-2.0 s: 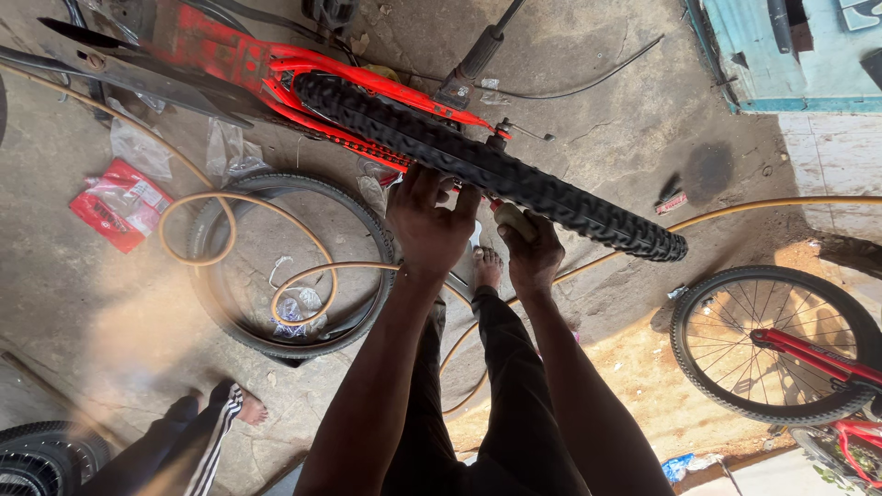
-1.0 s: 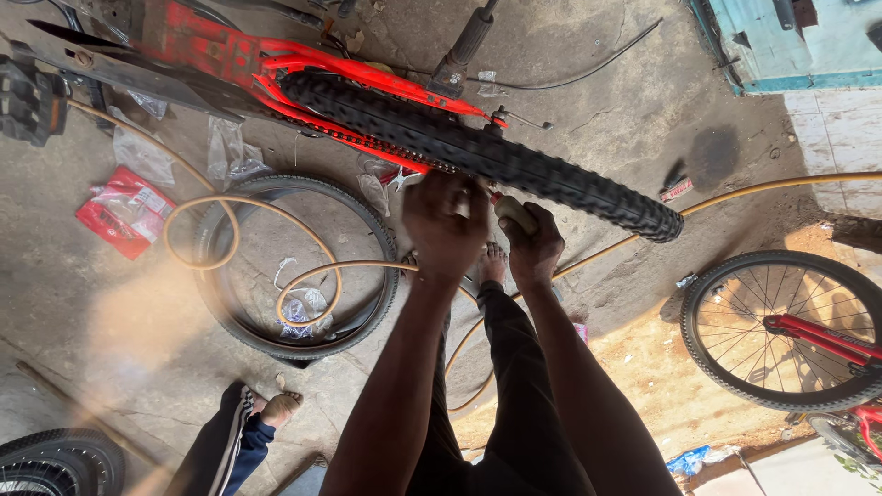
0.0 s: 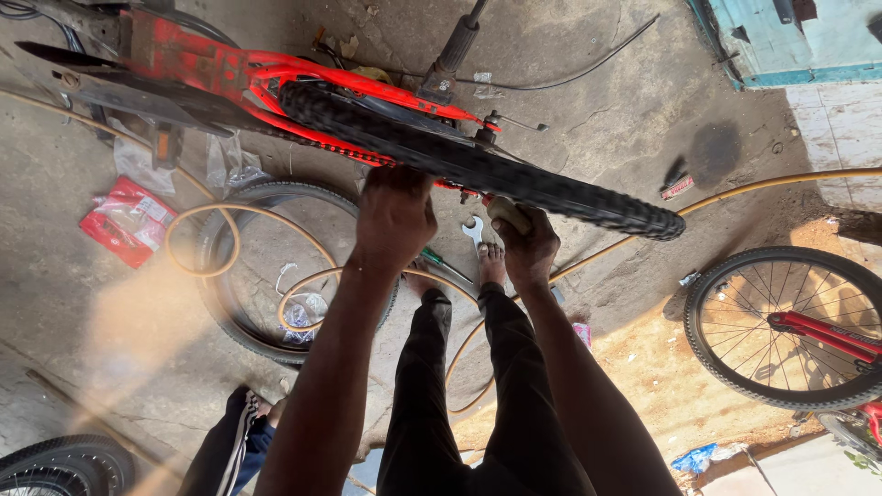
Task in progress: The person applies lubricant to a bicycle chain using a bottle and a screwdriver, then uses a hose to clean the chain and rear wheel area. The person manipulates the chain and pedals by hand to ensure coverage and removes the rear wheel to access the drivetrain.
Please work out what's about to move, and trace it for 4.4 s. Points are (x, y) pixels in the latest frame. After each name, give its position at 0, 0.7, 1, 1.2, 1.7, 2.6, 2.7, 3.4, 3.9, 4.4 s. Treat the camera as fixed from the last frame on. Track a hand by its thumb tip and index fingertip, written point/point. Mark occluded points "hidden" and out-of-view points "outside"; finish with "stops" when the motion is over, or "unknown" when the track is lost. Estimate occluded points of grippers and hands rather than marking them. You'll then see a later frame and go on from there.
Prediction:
left hand: (418, 192)/(431, 173) (491, 211)/(504, 183) (430, 172)/(435, 137) (383, 176)/(364, 144) (474, 201)/(478, 175) (411, 186)/(417, 157) (418, 197)/(423, 168) (410, 183)/(421, 159) (463, 206)/(477, 182) (379, 178)/(376, 173)

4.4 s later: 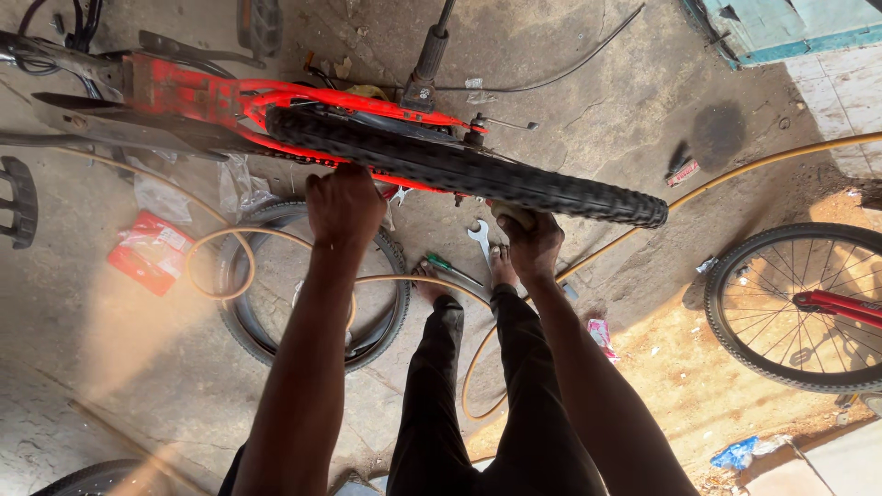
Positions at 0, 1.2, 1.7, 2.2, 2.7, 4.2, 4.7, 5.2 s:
small oil bottle with red nozzle: (511, 214) (509, 213) (512, 214) (518, 220) (475, 211) (510, 215) (492, 213) (472, 209)
left hand: (372, 187)/(369, 183) (368, 193)/(366, 173) (431, 189)/(427, 195) (406, 194)/(400, 203) (387, 186)/(383, 194) (386, 179)/(395, 132) (391, 199)/(396, 190) (401, 190)/(404, 181)
right hand: (502, 217)/(520, 202) (499, 219)/(517, 206) (503, 219)/(518, 212) (502, 215)/(510, 205) (463, 210)/(476, 196) (498, 216)/(506, 209) (493, 221)/(501, 211) (451, 210)/(462, 192)

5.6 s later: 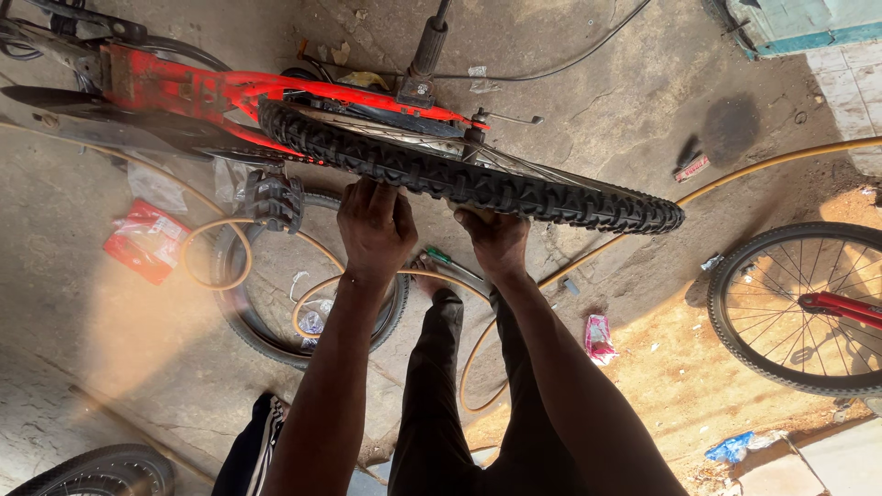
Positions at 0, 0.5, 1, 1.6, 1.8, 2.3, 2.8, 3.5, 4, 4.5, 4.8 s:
small oil bottle with red nozzle: (475, 212) (481, 212) (510, 219) (510, 225) (502, 229) (451, 208) (446, 207) (473, 212) (495, 216) (504, 219) (505, 216)
left hand: (395, 190)/(400, 164) (394, 190)/(394, 181) (452, 212)/(461, 191) (371, 203)/(377, 180) (382, 249)/(392, 229) (387, 281)/(395, 268) (402, 283)/(412, 269) (412, 279)/(421, 269) (452, 241)/(461, 215) (401, 194)/(399, 162) (360, 236)/(360, 208)
right hand: (454, 210)/(468, 196) (468, 214)/(470, 205) (501, 220)/(513, 216) (502, 226)/(517, 210) (486, 227)/(502, 211) (434, 214)/(454, 193) (432, 212)/(452, 191) (464, 218)/(482, 202) (487, 221)/(505, 209) (494, 226)/(514, 213) (496, 226)/(516, 212)

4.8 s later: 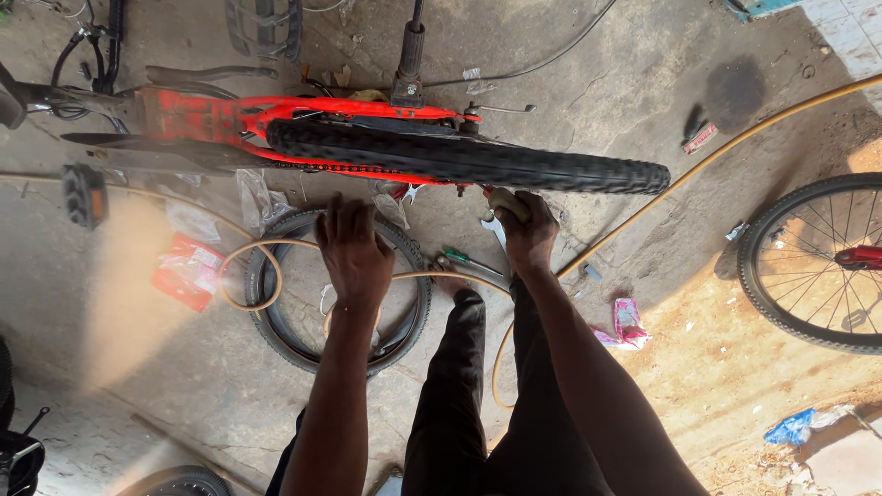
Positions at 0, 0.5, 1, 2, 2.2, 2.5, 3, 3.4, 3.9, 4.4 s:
small oil bottle with red nozzle: (507, 204) (510, 207) (506, 216) (521, 225) (587, 268) (696, 124) (528, 113) (513, 119) (514, 118) outside
left hand: (372, 235)/(370, 208) (420, 283)/(420, 273) (424, 280)/(423, 271) (406, 291)/(405, 274) (381, 244)/(372, 227) (442, 101)/(420, 93) (702, 223)/(699, 211) (451, 111)/(435, 107) (504, 120)/(495, 125) (697, 250)/(689, 234)
right hand: (500, 214)/(517, 198) (503, 213)/(519, 198) (499, 222)/(516, 206) (520, 231)/(528, 215) (596, 277)/(589, 245) (699, 149)/(689, 92) (532, 130)/(526, 101) (518, 131)/(511, 110) (518, 129)/(512, 112) outside

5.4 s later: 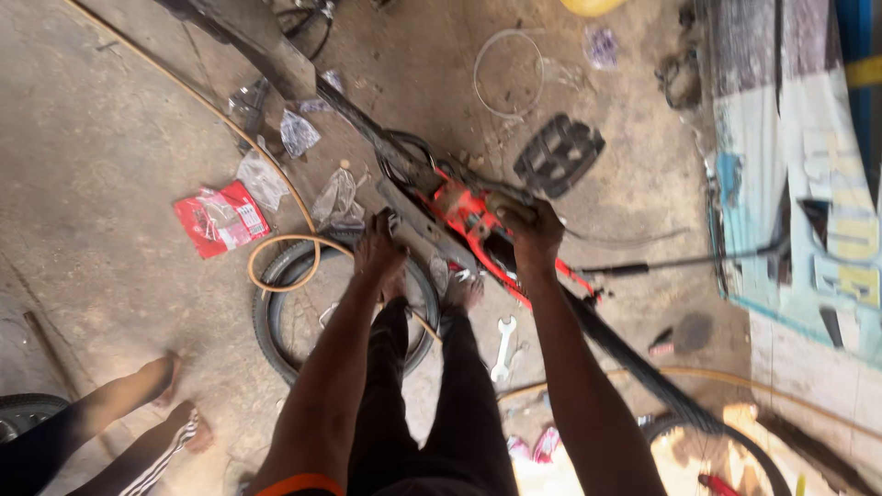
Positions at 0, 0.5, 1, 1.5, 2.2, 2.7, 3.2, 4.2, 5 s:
small oil bottle with red nozzle: (514, 211) (513, 202) (512, 200) (510, 196) (507, 204) (507, 207) (496, 236) (477, 238) (470, 237)
black bicycle pedal with orange reflector: (384, 230) (432, 267) (434, 279) (475, 307) (433, 295) (333, 190) (390, 244) (473, 307) (362, 254)
left hand: (405, 246)/(387, 210) (449, 282)/(422, 237) (465, 290)/(446, 276) (481, 325)/(460, 313) (420, 286)/(406, 288) (333, 197)/(325, 184) (405, 252)/(401, 238) (472, 326)/(465, 304) (344, 260)/(342, 241)
right hand: (504, 209)/(518, 203) (506, 205)/(521, 190) (504, 205)/(517, 188) (502, 201)/(515, 184) (499, 205)/(512, 189) (500, 211)/(514, 196) (485, 250)/(505, 224) (465, 249)/(483, 226) (459, 248)/(476, 229)

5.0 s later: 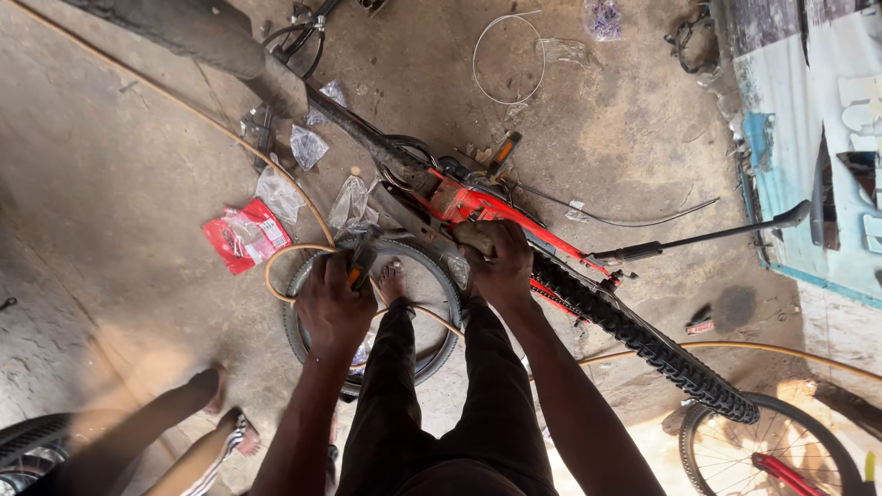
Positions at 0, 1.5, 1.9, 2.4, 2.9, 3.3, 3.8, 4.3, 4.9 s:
small oil bottle with red nozzle: (474, 237) (494, 276) (493, 273) (503, 279) (498, 271) (494, 273) (496, 268) (502, 266) (634, 292)
black bicycle pedal with orange reflector: (358, 269) (416, 304) (416, 302) (411, 310) (417, 303) (420, 307) (414, 312) (417, 304) (398, 299)
left hand: (352, 273)/(348, 255) (396, 287)/(403, 293) (358, 269)/(364, 277) (383, 282)/(393, 297) (388, 284)/(389, 289) (394, 280)/(399, 278) (424, 309)/(401, 280) (433, 315)/(409, 291) (405, 305)/(389, 285)
right hand: (465, 249)/(479, 228) (487, 283)/(512, 251) (482, 276)/(507, 245) (494, 281)/(519, 250) (484, 279)/(506, 245) (480, 276)/(503, 242) (481, 273)/(504, 239) (499, 271)/(519, 237) (651, 303)/(661, 270)

